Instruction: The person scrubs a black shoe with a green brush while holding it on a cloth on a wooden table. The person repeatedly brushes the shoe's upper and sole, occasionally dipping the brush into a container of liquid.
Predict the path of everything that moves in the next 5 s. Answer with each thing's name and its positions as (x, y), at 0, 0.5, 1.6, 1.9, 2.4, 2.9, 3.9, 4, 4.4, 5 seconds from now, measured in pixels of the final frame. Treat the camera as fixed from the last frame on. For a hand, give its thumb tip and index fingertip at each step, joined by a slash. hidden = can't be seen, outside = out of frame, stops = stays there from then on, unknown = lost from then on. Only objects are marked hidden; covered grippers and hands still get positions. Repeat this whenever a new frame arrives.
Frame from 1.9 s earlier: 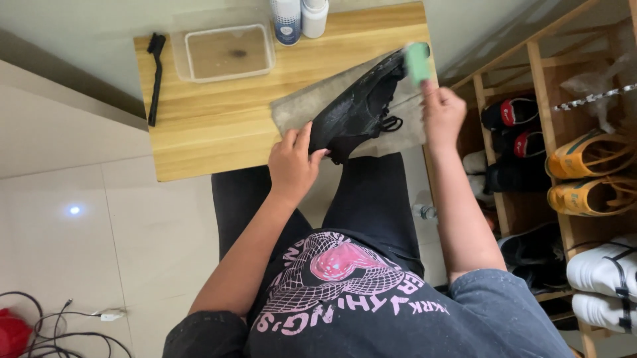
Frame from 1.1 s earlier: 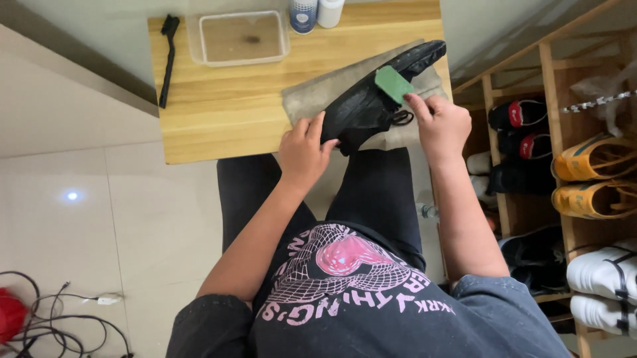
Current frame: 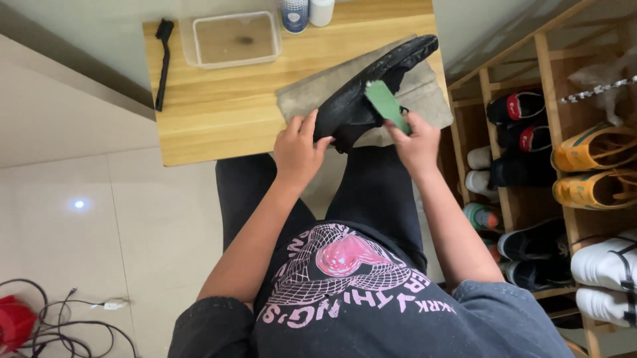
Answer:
green scrub brush: (388, 107) (390, 104) (382, 120) (391, 110) (373, 124) (371, 127) (388, 117) (375, 128) (385, 114) (389, 108)
right hand: (386, 122)/(400, 128) (394, 119)/(393, 132) (392, 132)/(391, 140) (402, 124)/(401, 132) (384, 138)/(382, 139) (383, 141)/(381, 146) (395, 129)/(392, 132) (383, 140)/(382, 146) (393, 125)/(390, 132) (397, 122)/(395, 125)

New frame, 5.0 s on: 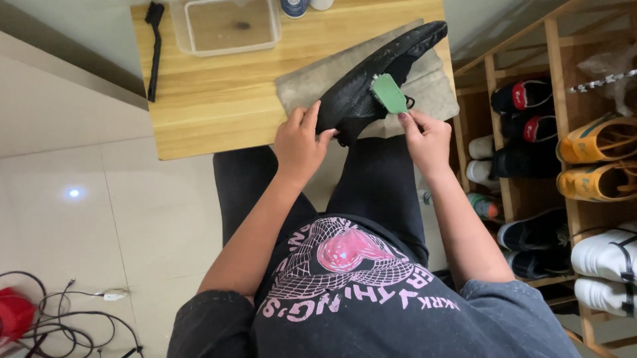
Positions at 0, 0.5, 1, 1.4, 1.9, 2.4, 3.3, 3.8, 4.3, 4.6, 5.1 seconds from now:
green scrub brush: (394, 100) (385, 111) (376, 122) (393, 104) (395, 104) (383, 117) (395, 111) (385, 105) (369, 99) (380, 92) (392, 87)
right hand: (403, 115)/(401, 118) (396, 123)/(393, 129) (386, 132)/(383, 137) (401, 115)/(398, 118) (405, 115)/(402, 120) (391, 127)/(390, 135) (402, 120)/(399, 122) (397, 117)/(394, 120) (375, 113)/(376, 120) (386, 106)/(394, 116) (403, 95)/(404, 110)

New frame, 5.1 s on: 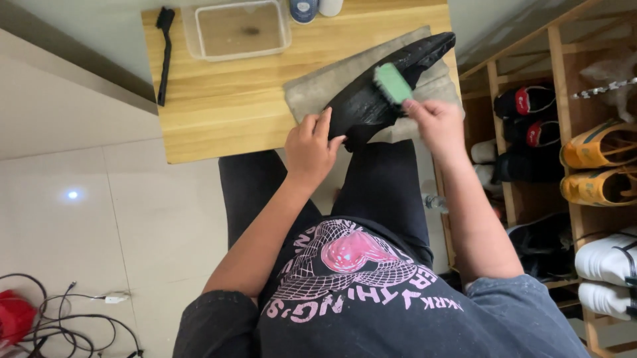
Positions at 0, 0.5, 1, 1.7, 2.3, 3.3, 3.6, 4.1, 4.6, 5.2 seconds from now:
green scrub brush: (398, 91) (367, 109) (398, 89) (363, 113) (368, 108) (359, 120) (365, 126) (367, 124) (412, 71) (398, 90)
right hand: (409, 99)/(410, 114) (377, 122)/(381, 135) (405, 103)/(411, 118) (372, 125)/(382, 137) (376, 122)/(393, 135) (370, 132)/(381, 141) (375, 139)/(391, 148) (374, 138)/(388, 148) (414, 85)/(430, 98) (405, 103)/(410, 113)

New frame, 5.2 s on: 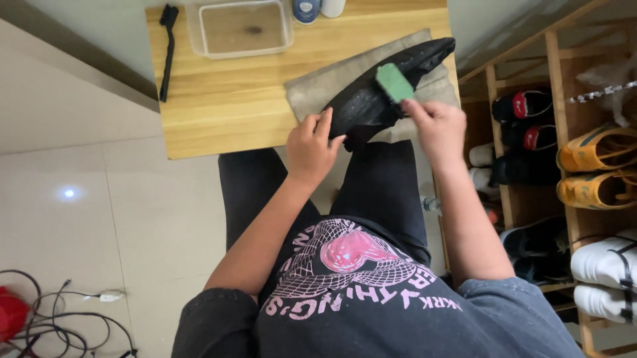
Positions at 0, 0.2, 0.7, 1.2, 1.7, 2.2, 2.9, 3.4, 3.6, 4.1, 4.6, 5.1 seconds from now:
green scrub brush: (399, 91) (413, 89) (395, 95) (384, 99) (386, 100) (384, 108) (417, 86) (414, 82) (399, 92) (415, 71) (454, 48) (447, 47)
left hand: (342, 135)/(330, 109) (342, 136)/(329, 109) (341, 137)/(327, 110) (340, 136)/(327, 110) (341, 137)/(328, 110) (341, 137)/(326, 110) (337, 136)/(323, 107) (336, 133)/(319, 105) (335, 131)/(318, 103) (335, 132)/(318, 104) (338, 136)/(323, 110) (336, 138)/(324, 108)
right hand: (406, 104)/(411, 114) (420, 105)/(423, 113) (405, 109)/(409, 116) (389, 110)/(400, 122) (390, 112)/(403, 122) (388, 121)/(394, 128) (422, 98)/(420, 107) (419, 94)/(417, 101) (406, 100)/(406, 111) (418, 82)/(419, 89) (455, 62)/(448, 76) (450, 60)/(448, 74)

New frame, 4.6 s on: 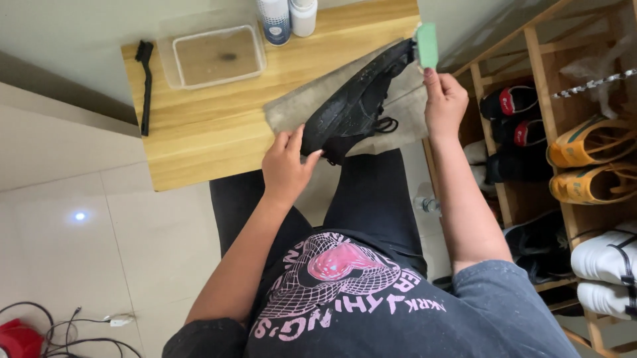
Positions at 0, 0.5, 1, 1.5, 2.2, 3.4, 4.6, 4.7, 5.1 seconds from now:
green scrub brush: (428, 55) (420, 55) (403, 58) (397, 67) (431, 44) (249, 40) (253, 66) (252, 58) (286, 63)
right hand: (430, 69)/(425, 82) (425, 68)/(425, 81) (404, 69)/(408, 84) (399, 81)/(405, 91) (436, 54)/(430, 71) (263, 53)/(262, 38) (270, 69)/(267, 70) (267, 63)/(264, 58) (310, 83)/(301, 67)

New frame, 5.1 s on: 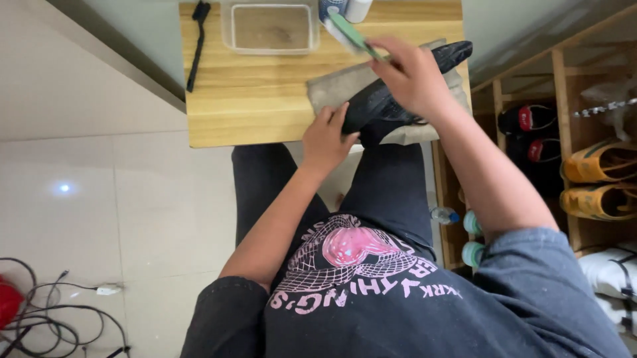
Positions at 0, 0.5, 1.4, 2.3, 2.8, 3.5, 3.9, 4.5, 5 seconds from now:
black shoe: (388, 99) (409, 92) (398, 100) (411, 102) (425, 103) (416, 100) (414, 100) (407, 104) (408, 104)
green scrub brush: (353, 38) (404, 113) (434, 92) (437, 80) (447, 75) (436, 93) (438, 85) (419, 98) (420, 92)
left hand: (357, 134)/(345, 104) (373, 125)/(358, 94) (398, 113)/(377, 68) (409, 111)/(393, 68) (425, 112)/(411, 68) (419, 110)/(405, 65) (413, 112)/(400, 68) (408, 115)/(397, 70) (407, 115)/(398, 70)
right hand: (374, 60)/(365, 44) (410, 138)/(414, 118) (437, 128)/(448, 108) (438, 116)/(449, 96) (447, 110)/(458, 94) (439, 126)/(446, 109) (438, 125)/(447, 106) (421, 136)/(429, 117) (425, 131)/(432, 113)

